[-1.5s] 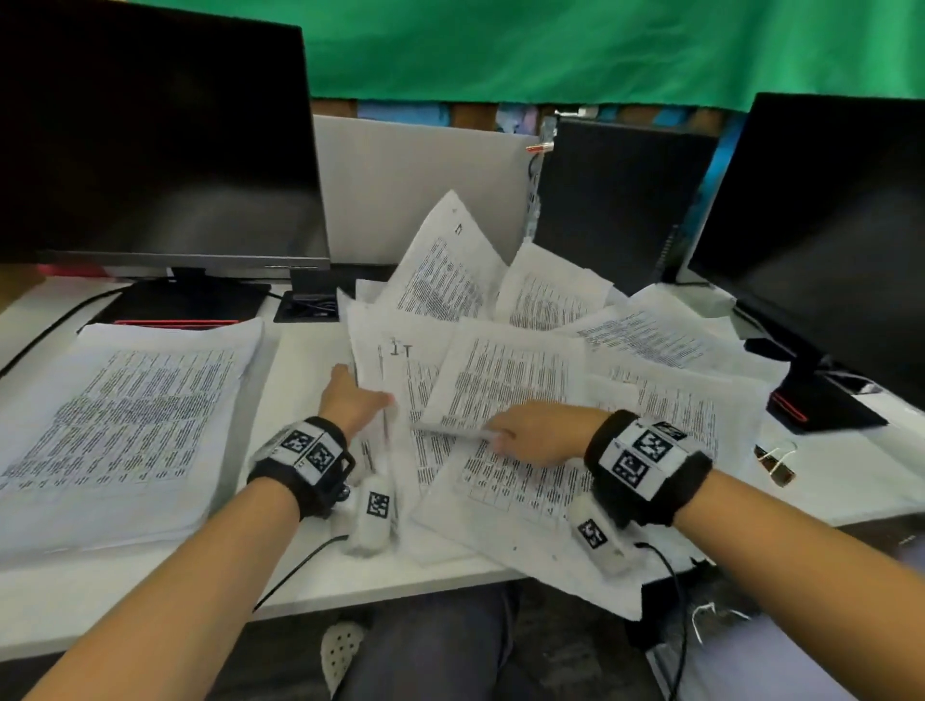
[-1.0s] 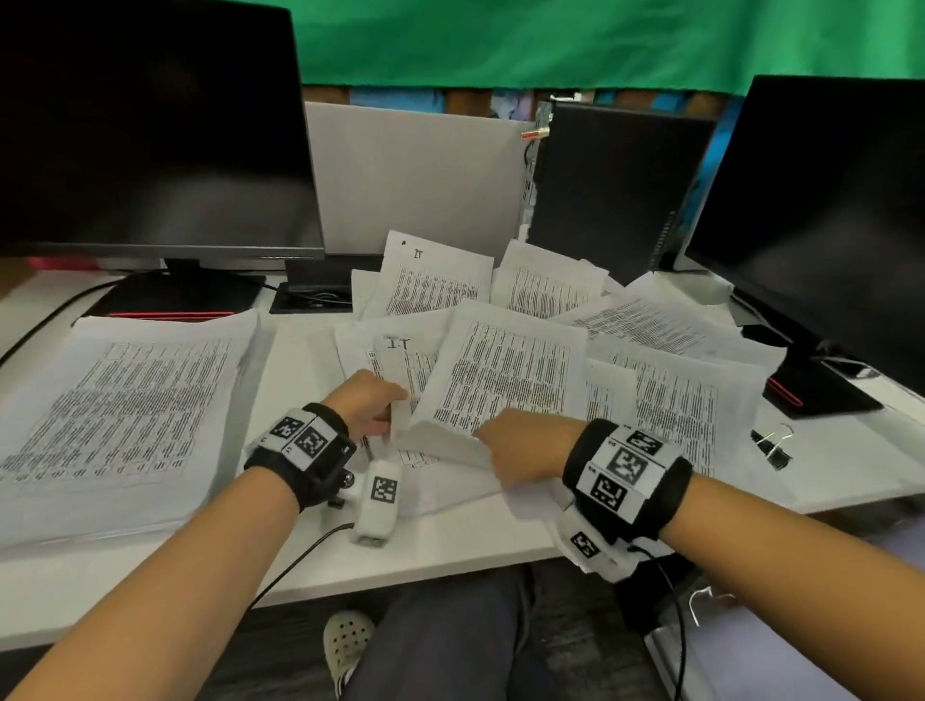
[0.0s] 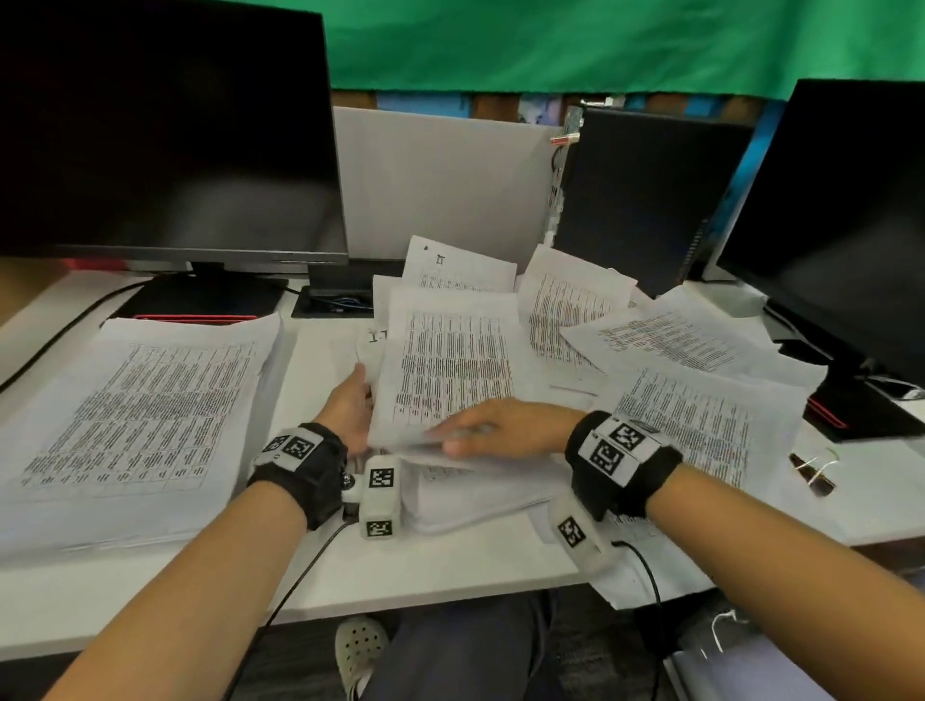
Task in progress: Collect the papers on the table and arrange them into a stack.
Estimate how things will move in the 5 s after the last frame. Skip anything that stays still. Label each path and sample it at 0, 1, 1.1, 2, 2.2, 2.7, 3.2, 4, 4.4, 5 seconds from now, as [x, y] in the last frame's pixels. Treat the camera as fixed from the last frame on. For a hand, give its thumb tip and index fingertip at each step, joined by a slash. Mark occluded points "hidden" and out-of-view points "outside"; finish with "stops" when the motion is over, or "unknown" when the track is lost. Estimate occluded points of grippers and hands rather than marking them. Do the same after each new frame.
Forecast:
gathered bundle of printed papers: [451, 397] [464, 217] [450, 278] [431, 400] [429, 392] [438, 208] [469, 299] [534, 346] [486, 349] [449, 431]
printed sheets marked IT: [455, 275] [455, 275] [455, 275] [455, 275] [455, 275] hidden hidden [446, 282] [411, 232] [467, 362]
left hand: [368, 371]/[394, 387] [399, 240]/[388, 215] [420, 251]/[414, 222] [391, 390]/[326, 381] [369, 390]/[365, 374] [358, 186]/[342, 153] [388, 338]/[373, 327] [380, 286]/[376, 285] [293, 242]/[284, 239] [402, 362]/[387, 357]
right hand: [441, 444]/[428, 431] [510, 245]/[514, 214] [508, 250]/[509, 223] [476, 413]/[511, 391] [466, 413]/[482, 390] [485, 218]/[495, 202] [508, 340]/[516, 332] [564, 373]/[569, 366] [526, 374]/[531, 371] [509, 366]/[506, 381]

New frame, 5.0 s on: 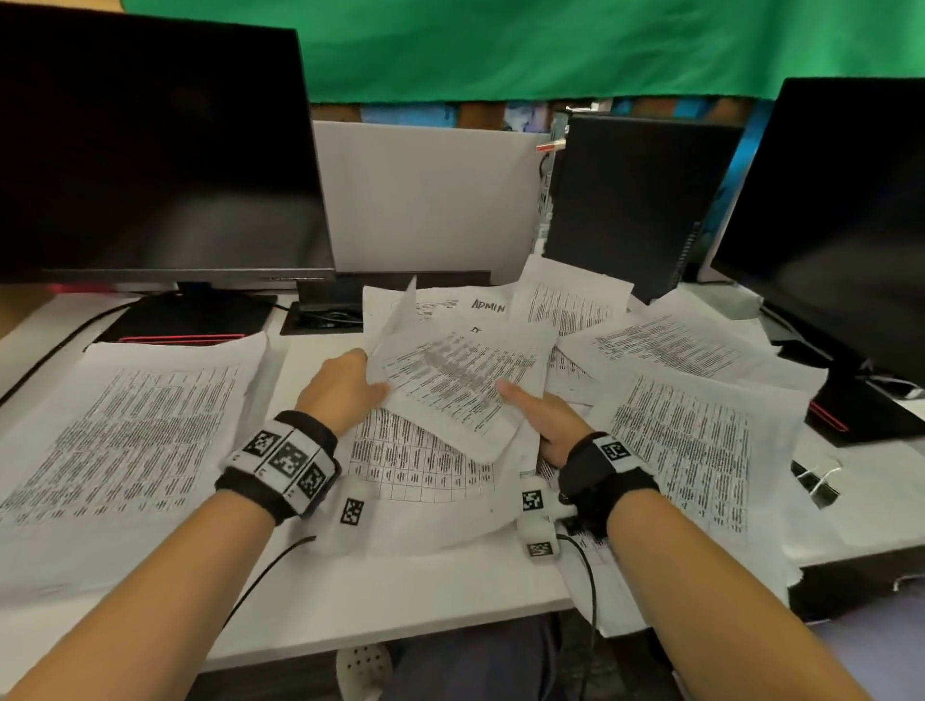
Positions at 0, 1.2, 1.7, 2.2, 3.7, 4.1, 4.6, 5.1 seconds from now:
gathered bundle of printed papers: [441, 448] [455, 400] [463, 395] [467, 391] [450, 395] [447, 405] [422, 205] [385, 236]
printed sheet marked ADMIN 17: [397, 304] [397, 304] [397, 304] [414, 305] [449, 390] [445, 402] [407, 209] [370, 243]
left hand: [390, 380]/[375, 375] [393, 370]/[358, 350] [380, 350]/[340, 343] [407, 349]/[397, 354] [410, 280]/[397, 261] [392, 384]/[360, 376] [317, 216]/[313, 196] [251, 113]/[250, 76]
right hand: [500, 380]/[498, 394] [525, 361]/[517, 399] [494, 409]/[499, 399] [495, 404]/[500, 393] [529, 362]/[496, 378] [496, 403]/[494, 396] [468, 264]/[478, 237] [435, 136]/[441, 113]

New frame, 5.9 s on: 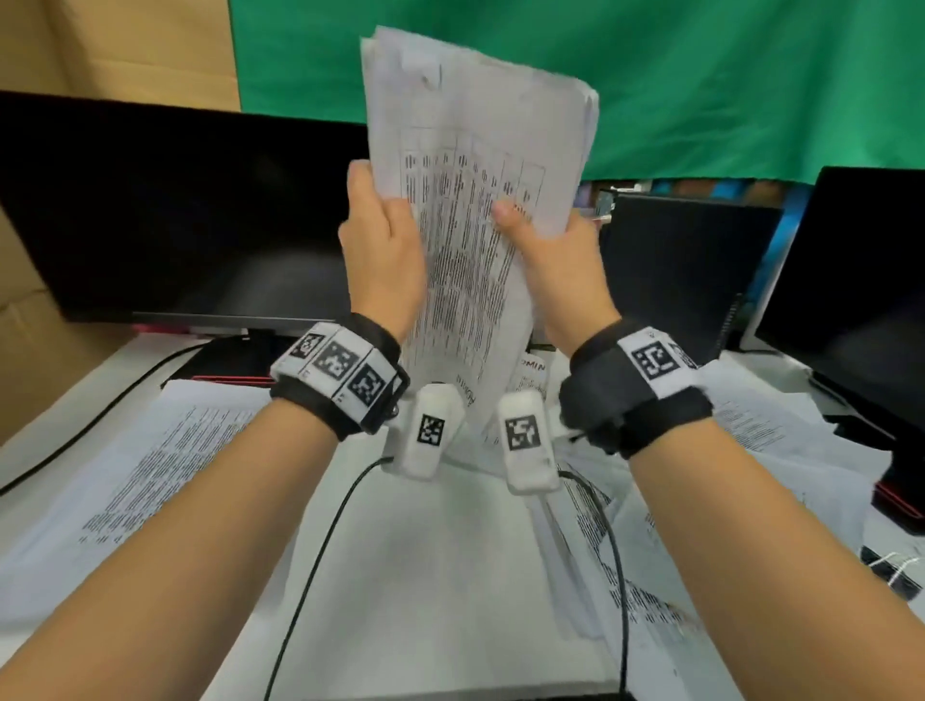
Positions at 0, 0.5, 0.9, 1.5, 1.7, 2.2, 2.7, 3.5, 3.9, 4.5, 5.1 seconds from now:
gathered bundle of printed papers: [465, 246] [449, 373] [451, 447] [441, 459] [447, 439] [463, 427] [481, 462] [482, 462] [481, 462] [475, 460] [483, 468]
printed sheet marked ADMIN 17: [465, 253] [449, 373] [451, 447] [434, 488] hidden hidden hidden hidden hidden hidden hidden
printed sheet with dense text: [616, 377] [616, 377] [603, 378] [455, 391] [448, 430] hidden hidden hidden hidden hidden hidden
printed sheet with a table: [734, 509] [734, 509] [734, 509] [734, 509] [734, 509] [736, 520] [653, 429] [487, 465] hidden hidden hidden
printed sheet with a table: [711, 415] [711, 415] [711, 415] [711, 415] [711, 415] [711, 415] [711, 415] [711, 415] [669, 398] [477, 463] hidden
left hand: [383, 199]/[399, 186] [410, 420]/[409, 406] [405, 454]/[400, 461] [383, 422]/[415, 451] [411, 439]/[413, 459] [410, 466]/[413, 463] [415, 465]/[419, 474] [439, 497]/[438, 479] [424, 500]/[430, 474] [433, 472]/[437, 472] [428, 473]/[427, 471]
right hand: [492, 209]/[495, 192] [509, 373]/[516, 369] [571, 469]/[579, 416] [456, 459]/[428, 458] [419, 503]/[420, 484] [636, 634]/[646, 554] [627, 373]/[604, 363] [600, 449]/[623, 427] [641, 409]/[648, 409] [492, 542]/[469, 493] [663, 537]/[659, 538]

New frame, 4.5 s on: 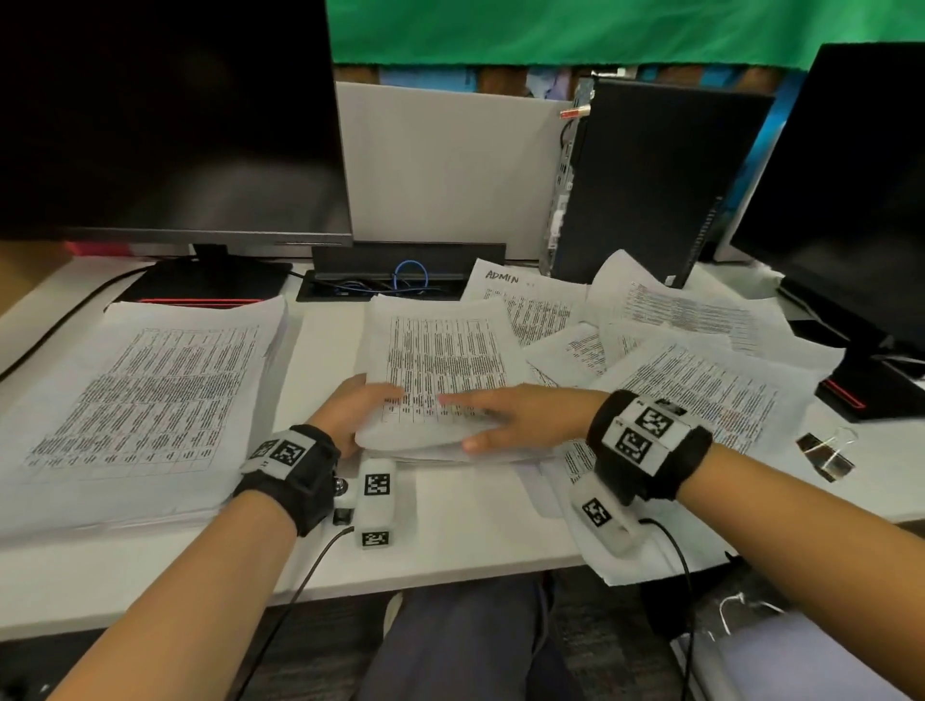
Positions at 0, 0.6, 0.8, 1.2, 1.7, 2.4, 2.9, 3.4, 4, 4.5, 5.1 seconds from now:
gathered bundle of printed papers: [445, 370] [454, 378] [450, 378] [447, 373] [450, 375] [452, 376] [451, 373] [453, 370] [455, 380] [456, 360] [439, 351]
printed sheet with a table: [701, 393] [699, 388] [624, 340] [452, 350] hidden hidden hidden hidden hidden hidden hidden
printed sheet with a table: hidden hidden hidden [696, 397] [671, 380] [534, 268] [446, 363] hidden hidden hidden hidden
printed sheet with curled corner: [687, 311] [687, 311] [687, 311] [687, 311] [687, 311] [687, 311] [687, 311] [671, 311] [485, 327] [457, 351] hidden
left hand: [403, 384]/[409, 385] [398, 385]/[398, 384] [388, 384]/[395, 387] [370, 347]/[405, 374] [397, 404]/[394, 388] [407, 393]/[390, 368] [405, 394]/[400, 383] [395, 381]/[371, 342] [382, 382]/[390, 376] [389, 373]/[398, 373] [374, 384]/[385, 372]
right hand: [462, 443]/[439, 401] [628, 433]/[624, 434] [616, 286]/[604, 289] [449, 408]/[401, 396] [653, 506]/[653, 444] [506, 333]/[482, 313] [536, 293]/[541, 296] [626, 302]/[615, 295] [527, 349]/[528, 360] [541, 391]/[547, 383] [591, 385]/[589, 374]

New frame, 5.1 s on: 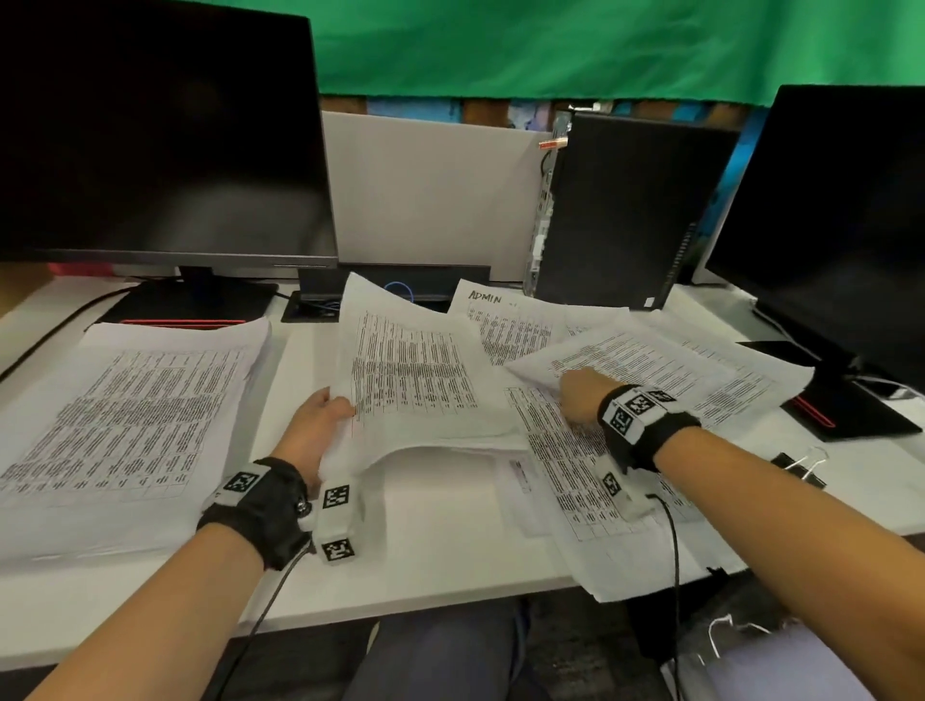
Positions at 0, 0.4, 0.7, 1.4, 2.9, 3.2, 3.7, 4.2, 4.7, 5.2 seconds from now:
gathered bundle of printed papers: [419, 373] [430, 399] [428, 387] [425, 385] [381, 351] [378, 345] [478, 371] [456, 384] [449, 252] [441, 278]
printed sheet with a table: [622, 361] [464, 288] [426, 386] hidden hidden hidden hidden hidden hidden hidden
fanned bunch of printed sheets: [600, 491] [600, 491] [600, 491] [616, 430] [578, 400] [572, 398] [524, 483] hidden hidden hidden
left hand: [354, 407]/[365, 394] [371, 405]/[360, 389] [373, 409]/[380, 401] [359, 415]/[365, 409] [338, 402]/[345, 384] [336, 401]/[346, 390] [410, 401]/[424, 386] [402, 369]/[371, 380] [345, 176]/[324, 154] [407, 275]/[393, 263]
right hand: [570, 406]/[569, 394] [487, 377]/[432, 358] [433, 451]/[431, 416] [543, 378]/[540, 385] [652, 393]/[658, 379] [637, 395]/[646, 388] [560, 416]/[565, 419] [498, 395]/[496, 375] [527, 234]/[529, 207] [477, 326]/[480, 311]

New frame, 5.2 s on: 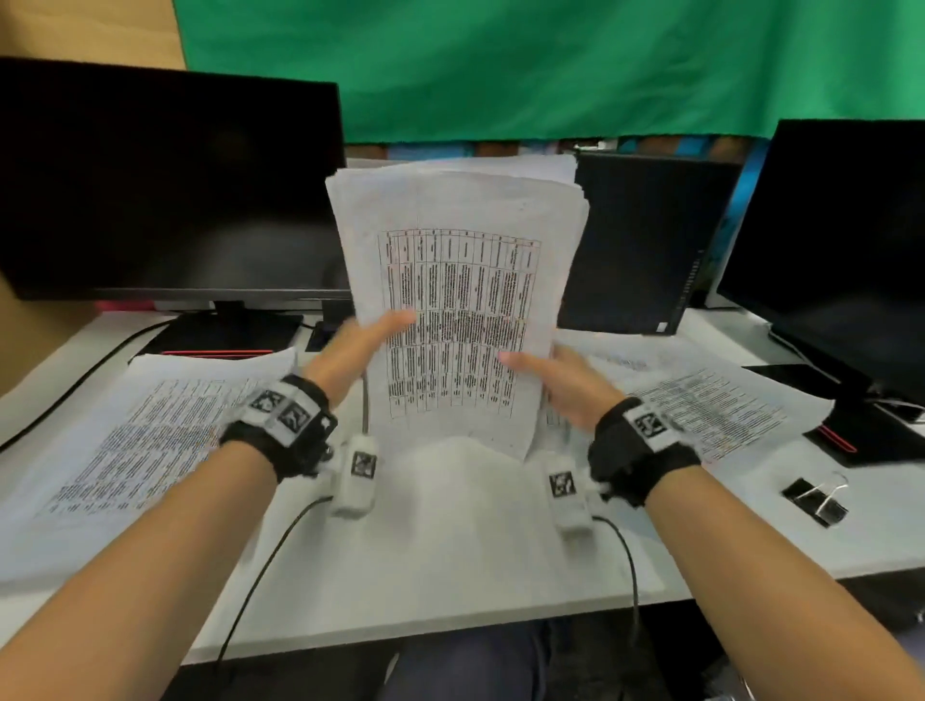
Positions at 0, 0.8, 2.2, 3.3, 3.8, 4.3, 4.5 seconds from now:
gathered bundle of printed papers: [457, 311] [439, 415] [447, 381] [415, 341] [381, 349] [361, 420] [357, 429]
thick stack of printed papers: [144, 445] [144, 445] [144, 445] [176, 453] [287, 447] [336, 475] [346, 479]
printed sheet marked ADMIN: hidden hidden [447, 381] [415, 337] [381, 344] [361, 416] [357, 426]
left hand: [425, 309]/[412, 297] [365, 424]/[377, 430] [376, 385]/[380, 369] [105, 403]/[82, 410] [199, 455]/[172, 436] [270, 424]/[262, 433] [284, 457]/[269, 435]
right hand: [491, 355]/[494, 340] [528, 380]/[538, 394] [492, 399]/[504, 404] [457, 381]/[455, 382] [409, 409]/[399, 411] [405, 462]/[407, 459] [386, 471]/[405, 468]

